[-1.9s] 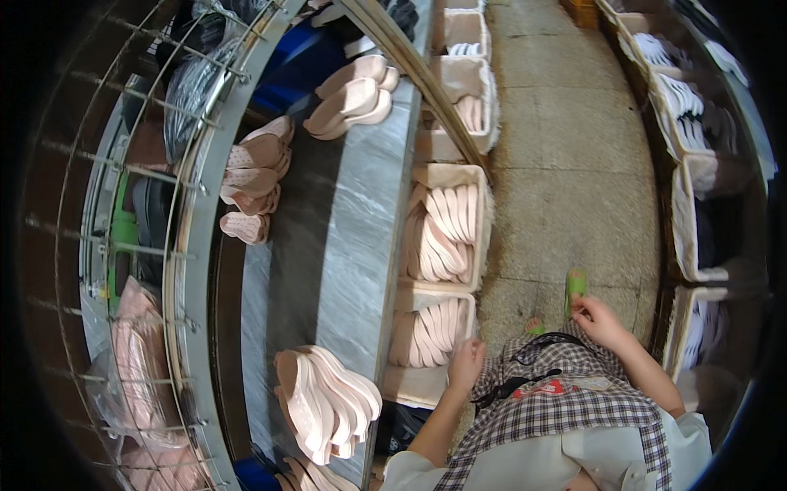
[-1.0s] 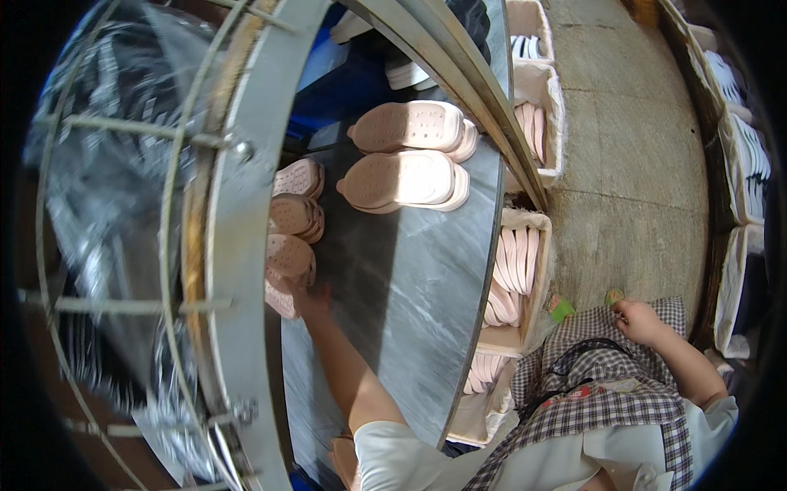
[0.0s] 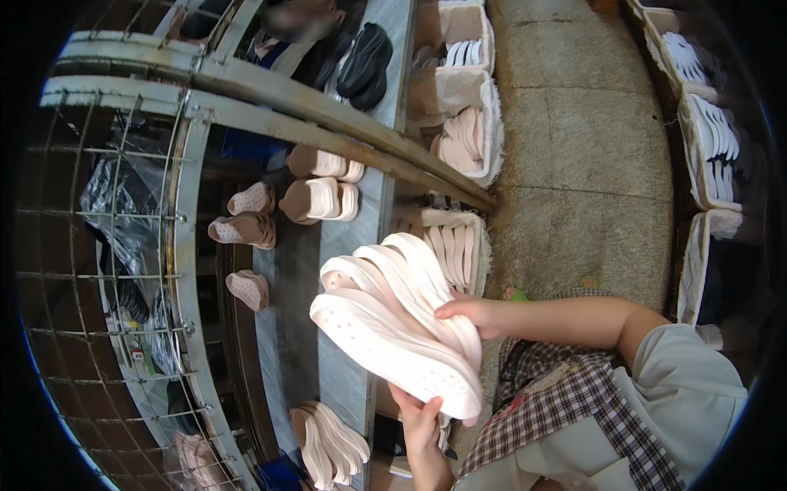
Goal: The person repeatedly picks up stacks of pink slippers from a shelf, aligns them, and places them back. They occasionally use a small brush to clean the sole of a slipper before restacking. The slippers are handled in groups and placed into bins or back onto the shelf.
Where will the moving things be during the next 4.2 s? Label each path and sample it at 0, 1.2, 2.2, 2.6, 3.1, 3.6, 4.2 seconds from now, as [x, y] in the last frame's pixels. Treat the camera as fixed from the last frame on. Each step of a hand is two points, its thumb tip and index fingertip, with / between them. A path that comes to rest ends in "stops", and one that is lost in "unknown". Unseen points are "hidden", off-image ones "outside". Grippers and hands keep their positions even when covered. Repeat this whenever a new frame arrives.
stack of pink shoe soles: [400, 322] [547, 265] [558, 296] [560, 291] [561, 296] [560, 299] [544, 269]
left hand: [437, 395]/[397, 369] [493, 257]/[496, 238] [519, 265]/[538, 262] [519, 264]/[541, 264] [522, 257]/[546, 258] [521, 257]/[544, 256] [502, 238]/[508, 218]
right hand: [430, 311]/[413, 302] [587, 262]/[557, 225] [583, 254]/[559, 276] [586, 253]/[561, 273] [590, 252]/[561, 276] [594, 256]/[561, 280] [583, 293]/[567, 230]

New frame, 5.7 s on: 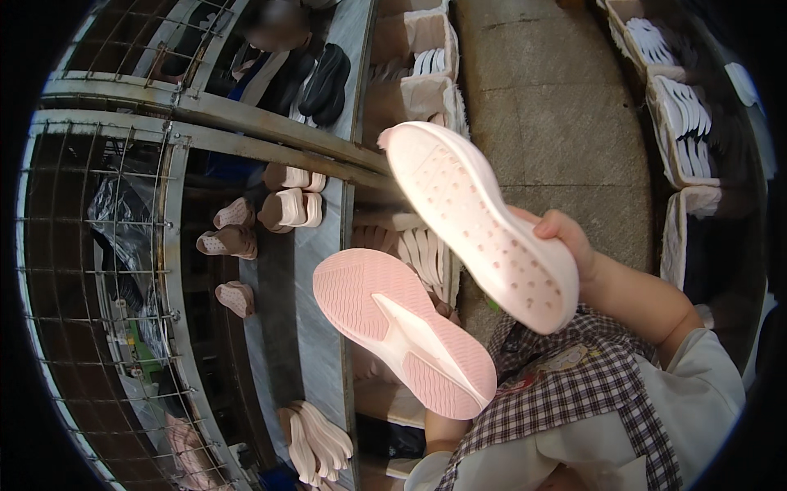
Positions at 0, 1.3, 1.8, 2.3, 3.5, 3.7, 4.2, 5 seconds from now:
stack of pink shoe soles: [482, 227] [456, 270] [429, 298] [445, 328] [408, 369] [400, 358] [468, 299] [323, 344]
left hand: [428, 302]/[438, 271] [367, 317]/[397, 277] [399, 296]/[418, 267] [422, 308]/[426, 288] [407, 358]/[404, 304] [397, 343]/[405, 285] [453, 251]/[471, 213] [324, 357]/[337, 343]
right hand: [540, 235]/[472, 219] [517, 269]/[466, 260] [493, 306]/[468, 252] [488, 320]/[444, 257] [445, 337]/[430, 299] [443, 328]/[440, 288] [495, 270]/[543, 234] [333, 299]/[335, 280]

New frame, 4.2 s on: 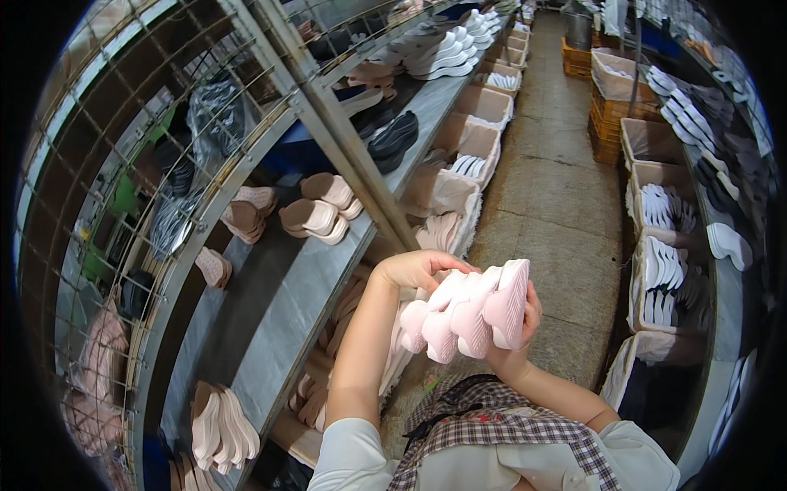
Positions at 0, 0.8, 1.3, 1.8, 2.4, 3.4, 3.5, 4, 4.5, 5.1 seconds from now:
stack of pink shoe soles: [467, 313] [301, 333] [276, 302] [254, 329] [293, 304] outside outside hidden hidden hidden
single pink shoe sole: hidden [310, 343] [273, 356] [290, 299] [430, 324] outside outside hidden hidden hidden
left hand: [451, 296]/[473, 277] [290, 348]/[306, 342] [254, 356]/[268, 347] [254, 313]/[268, 304] [267, 303]/[270, 309] outside unknown
right hand: [474, 323]/[522, 299] [324, 303]/[328, 292] [284, 291]/[288, 275] [306, 298]/[298, 282] [456, 341]/[442, 304] outside outside unknown

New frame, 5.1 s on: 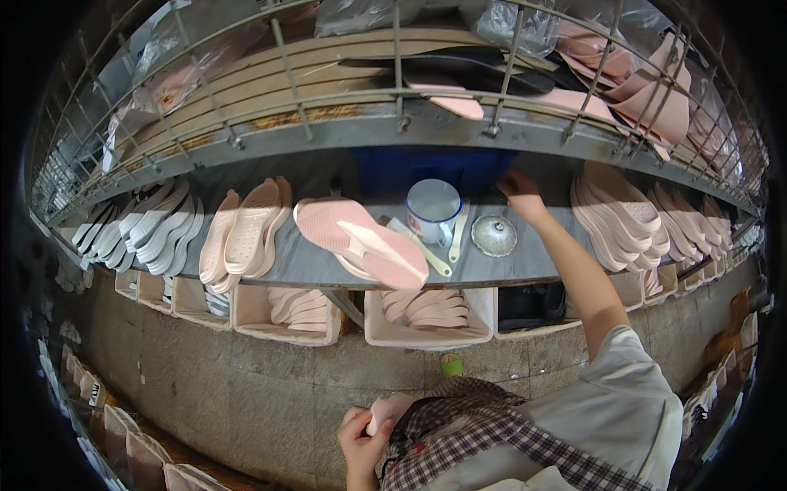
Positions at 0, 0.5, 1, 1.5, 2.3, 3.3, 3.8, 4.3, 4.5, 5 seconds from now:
single pink shoe sole: [389, 411] [407, 389] [412, 398] [411, 430] [413, 436] stops
small dark gray cleaning tool: hidden [430, 196] [438, 268] [430, 409] [436, 412] [440, 420] [441, 411] [440, 421] [446, 415] [446, 423]
left hand: [393, 421]/[382, 413] [413, 400]/[401, 392] [418, 411]/[405, 396] [427, 437]/[415, 420] [434, 446]/[424, 431] [431, 446]/[419, 430] [429, 448]/[415, 434] [439, 446]/[425, 434] stops
right hand: [495, 187]/[499, 184] [430, 192]/[429, 189] [439, 274]/[429, 267] [425, 426]/[426, 408] [419, 427]/[434, 417] [426, 438]/[439, 423] [427, 428]/[442, 422] [426, 435]/[440, 421] [430, 430]/[444, 423] [431, 440]/[446, 424]

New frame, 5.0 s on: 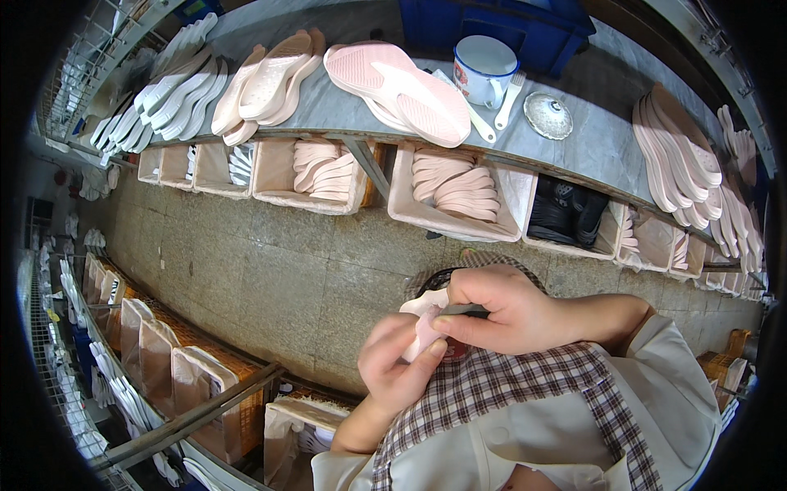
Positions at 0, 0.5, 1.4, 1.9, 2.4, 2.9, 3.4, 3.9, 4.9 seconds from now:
single pink shoe sole: [424, 323] [428, 314] [496, 251] [663, 337] [685, 378] [723, 339] [755, 262] [761, 248] [761, 248]
pair of pink shoe soles: hidden hidden hidden hidden [732, 139] [732, 139] [732, 139] [732, 139] [725, 124]
small dark gray cleaning tool: [462, 311] [520, 187] hidden hidden hidden hidden hidden hidden hidden
left hand: [443, 343]/[431, 321] [424, 339]/[408, 310] [463, 274]/[456, 234] [630, 311]/[638, 283] [703, 373]/[709, 357] [703, 334]/[704, 320] [747, 257]/[746, 254] [755, 237]/[751, 239] [718, 135]/[714, 128]
right hand: [438, 330]/[461, 312] [508, 185]/[505, 194] [561, 179]/[562, 166] [600, 346]/[610, 346] [652, 396]/[669, 395] [711, 352]/[712, 343] [716, 336]/[716, 333] [711, 346]/[709, 344] [708, 318]/[706, 318]

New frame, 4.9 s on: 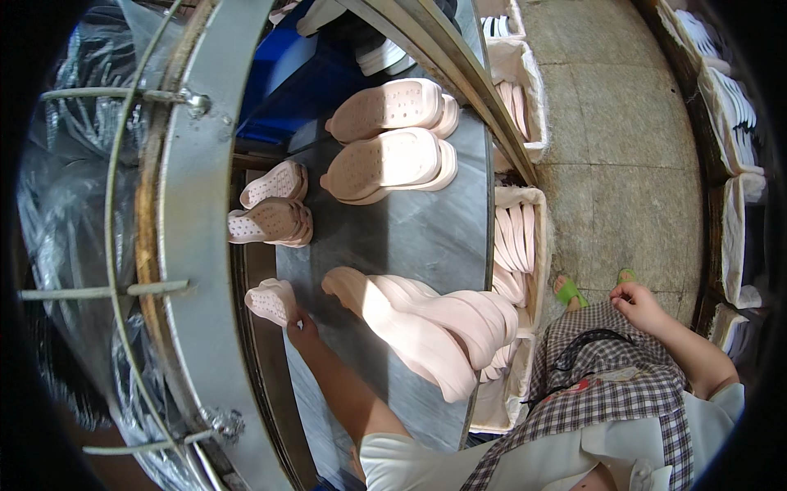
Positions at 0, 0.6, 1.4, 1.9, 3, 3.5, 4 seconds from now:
pair of pink shoe soles: [272, 302] [463, 239] [691, 268] [699, 265] [719, 244] [716, 249] [706, 253]
left hand: [300, 310]/[296, 313] [484, 409]/[463, 351] [666, 262]/[666, 254] [680, 267]/[666, 240] [694, 252]/[691, 221] [682, 240]/[678, 209] [667, 251]/[659, 221]
right hand: [615, 303]/[615, 300] [667, 253]/[642, 206] [710, 229]/[678, 247] [719, 222]/[690, 234] [753, 253]/[728, 217] [754, 283]/[732, 232] [741, 312]/[725, 248]

